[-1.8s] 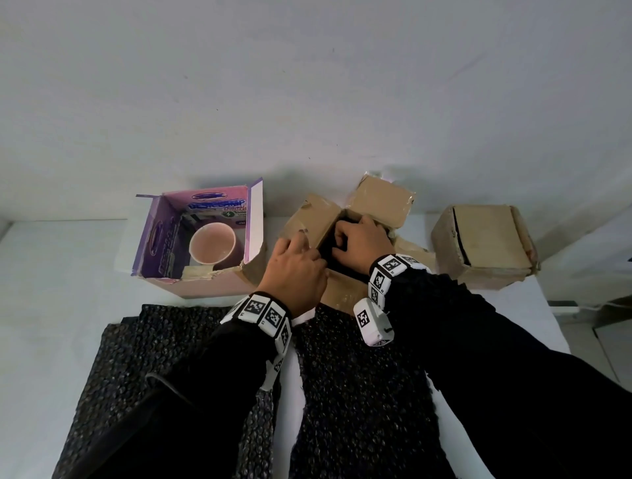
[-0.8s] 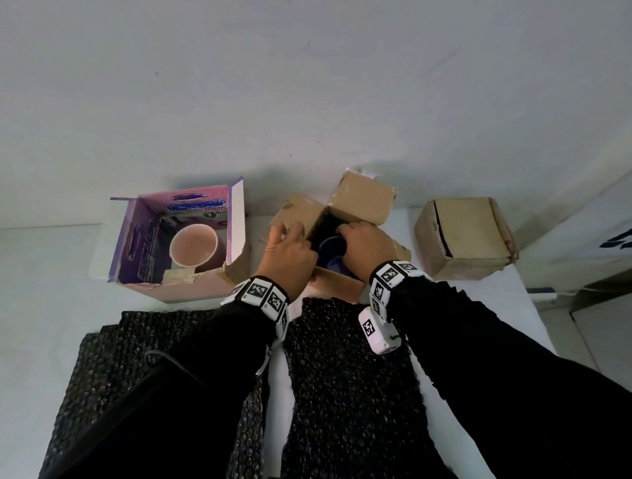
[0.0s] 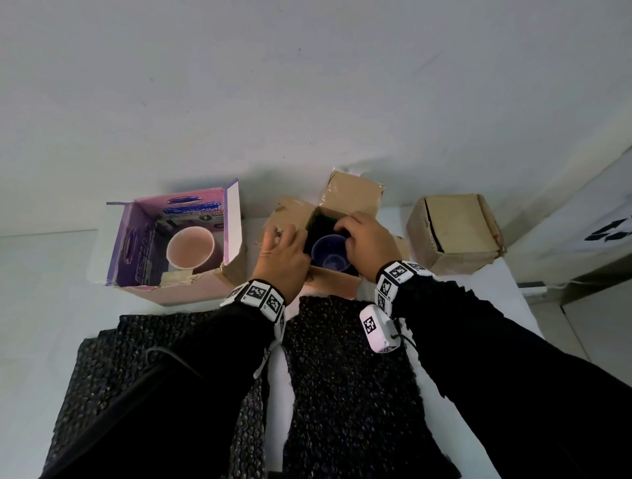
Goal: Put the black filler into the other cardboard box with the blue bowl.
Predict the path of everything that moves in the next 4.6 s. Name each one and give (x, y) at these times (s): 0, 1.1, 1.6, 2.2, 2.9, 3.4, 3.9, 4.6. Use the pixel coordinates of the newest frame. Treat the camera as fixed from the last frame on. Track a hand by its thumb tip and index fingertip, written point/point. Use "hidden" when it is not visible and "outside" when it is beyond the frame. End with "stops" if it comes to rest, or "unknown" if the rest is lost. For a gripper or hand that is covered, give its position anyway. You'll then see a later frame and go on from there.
brown cardboard box with blue bowl: (332, 249) (333, 259) (333, 259) (333, 259) (333, 252) (341, 257) (342, 255) (350, 260)
black bubble wrap filler strip: (354, 387) (350, 356) (354, 357) (353, 302) (369, 232) (401, 209) (395, 208) (398, 212)
left hand: (309, 271)/(300, 260) (326, 405)/(346, 341) (322, 349)/(332, 340) (306, 304)/(311, 295) (339, 277)/(349, 265) (353, 294)/(340, 296) (357, 295)/(343, 291) (354, 322)/(364, 291)
right hand: (351, 240)/(338, 229) (373, 380)/(367, 371) (375, 382)/(377, 370) (369, 319)/(370, 319) (390, 213)/(377, 211) (364, 256)/(366, 255) (361, 255)/(376, 256) (370, 259)/(374, 251)

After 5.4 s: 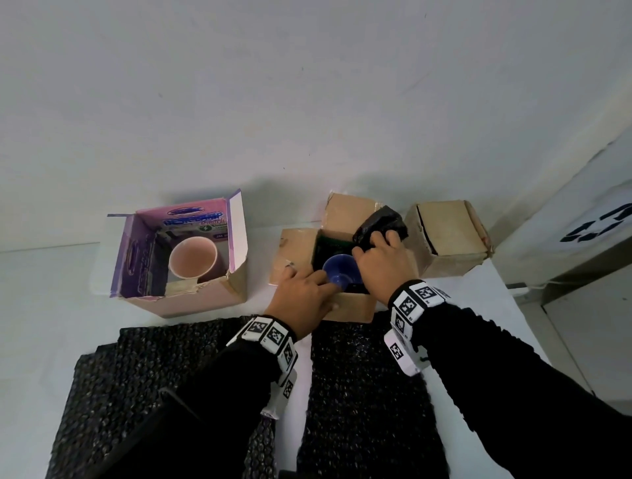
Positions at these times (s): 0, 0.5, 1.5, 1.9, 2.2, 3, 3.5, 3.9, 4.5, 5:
black bubble wrap filler strip: (378, 227) (351, 227) (336, 244) (337, 247) (339, 247) (340, 247) (340, 247) (328, 248) (326, 249) (323, 249)
left hand: (334, 310)/(337, 292) (334, 310)/(337, 293) (323, 266)/(332, 239) (325, 266)/(315, 261) (332, 270)/(315, 266) (338, 302)/(321, 289) (334, 302)/(319, 295) (333, 305)/(323, 296) (334, 310)/(317, 301) (326, 310)/(320, 298)
right hand: (365, 261)/(362, 254) (367, 249)/(357, 229) (351, 261)/(341, 249) (367, 261)/(361, 254) (357, 270)/(361, 265) (352, 301)/(364, 293) (342, 291)/(363, 285) (350, 264)/(337, 245) (342, 269)/(327, 248) (343, 266)/(328, 247)

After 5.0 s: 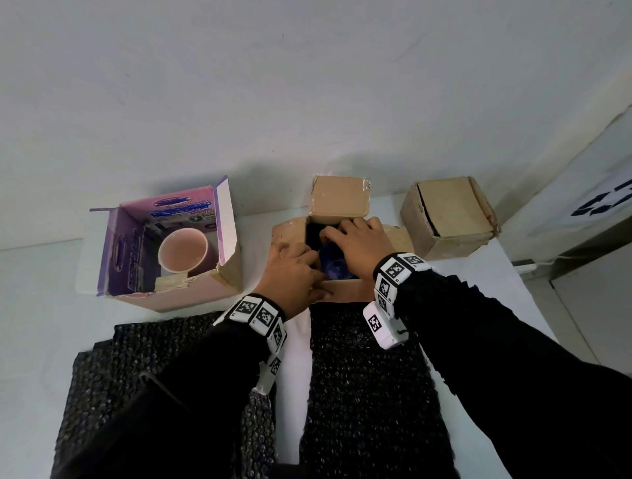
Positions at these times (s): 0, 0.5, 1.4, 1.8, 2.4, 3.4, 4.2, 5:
brown cardboard box with blue bowl: (339, 259) (338, 257) (350, 294) (350, 294) (350, 294) (350, 294) (342, 284) (342, 271)
black bubble wrap filler strip: (318, 235) (316, 236) (339, 237) (339, 237) (339, 237) hidden hidden hidden
black bubble wrap filler sheet: (373, 388) (373, 388) (373, 388) (368, 414) (361, 372) (354, 226) (336, 222) (334, 218)
left hand: (324, 299)/(317, 287) (324, 300)/(316, 288) (335, 329)/(335, 312) (343, 387)/(342, 333) (334, 330)/(326, 305) (303, 256)/(316, 237) (320, 282)/(311, 279) (320, 289)/(312, 282)
right hand: (340, 252)/(324, 233) (328, 254)/(314, 234) (404, 303)/(400, 299) (390, 363)/(391, 316) (396, 329)/(396, 313) (369, 282)/(381, 221) (351, 258)/(361, 260) (361, 292)/(366, 286)

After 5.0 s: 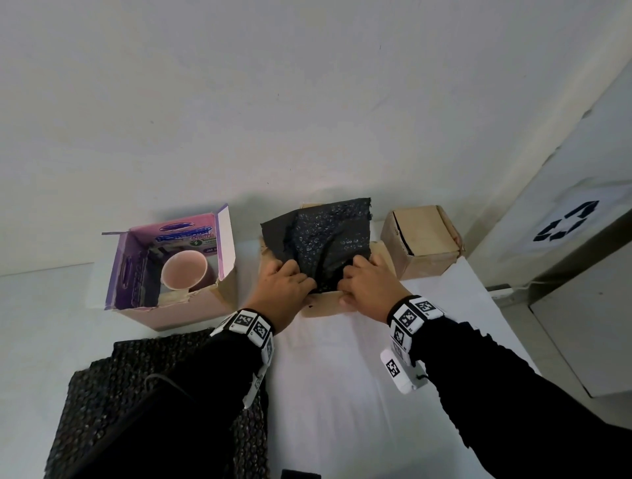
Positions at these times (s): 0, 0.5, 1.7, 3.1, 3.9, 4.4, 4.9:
brown cardboard box with blue bowl: (328, 282) (325, 283) (325, 283) (330, 306) stops
black bubble wrap filler sheet: (321, 241) (318, 239) (321, 240) (331, 292) (323, 296) stops
left hand: (309, 303)/(302, 297) (309, 301)/(302, 296) (295, 299)/(294, 302) (300, 303)/(314, 282) (306, 302)/(297, 298) (302, 305)/(295, 296) (299, 295)/(305, 285)
right hand: (346, 305)/(350, 299) (338, 299)/(330, 282) (335, 290)/(333, 281) (354, 293)/(340, 273) (340, 300)/(329, 265) (346, 304)/(335, 286) (338, 293)/(345, 288)

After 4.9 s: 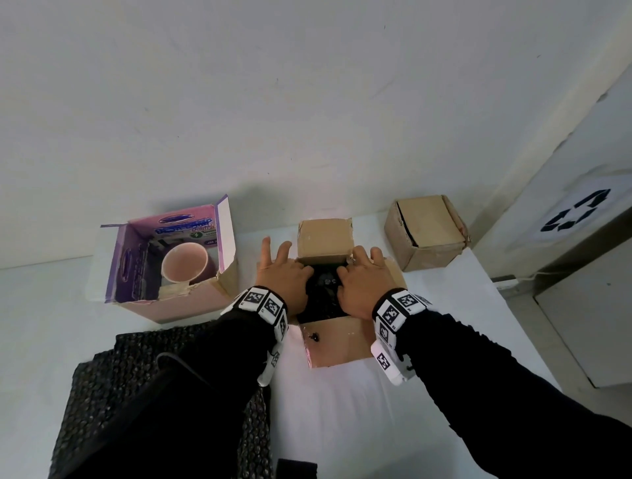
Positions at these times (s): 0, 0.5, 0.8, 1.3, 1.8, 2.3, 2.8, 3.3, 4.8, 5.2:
left hand: (301, 287)/(307, 277) (316, 288)/(297, 292) (312, 304)/(300, 292) (320, 304)/(295, 311) (307, 332)/(296, 309) (302, 324)/(297, 307) (311, 322)/(299, 309) (314, 328)/(309, 302) (312, 324)/(313, 318) (307, 327)/(301, 316)
right hand: (340, 285)/(348, 280) (340, 298)/(355, 304) (352, 303)/(361, 308) (340, 311)/(363, 321) (323, 302)/(306, 293) (319, 299)/(300, 292) (331, 300)/(323, 271) (333, 305)/(327, 294) (346, 319)/(344, 284) (338, 315)/(336, 276)

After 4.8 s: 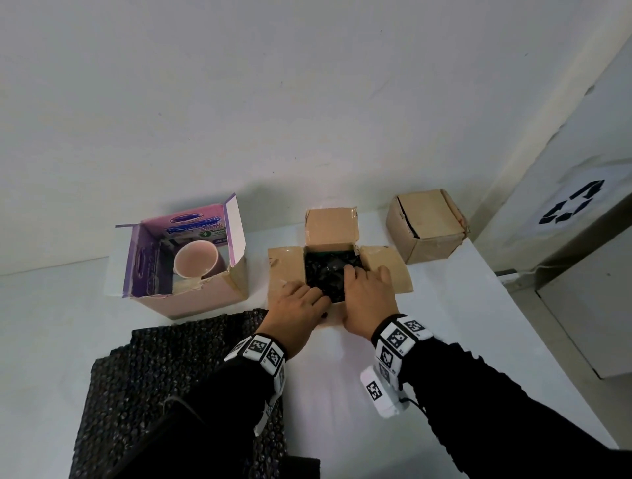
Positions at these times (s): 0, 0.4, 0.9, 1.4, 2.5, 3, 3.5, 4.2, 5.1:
left hand: (320, 313)/(321, 309) (315, 317)/(310, 306) (310, 320)/(303, 306) (311, 315)/(298, 289) (303, 288)/(285, 260) (327, 332)/(323, 289) (330, 304)/(320, 296) (328, 298)/(305, 270) (313, 300)/(316, 294)
right hand: (352, 309)/(350, 275) (344, 305)/(341, 268) (347, 321)/(349, 296) (354, 302)/(343, 260) (388, 267)/(406, 253) (355, 289)/(352, 273) (369, 289)/(366, 276) (327, 214)/(329, 213) (351, 320)/(346, 298)

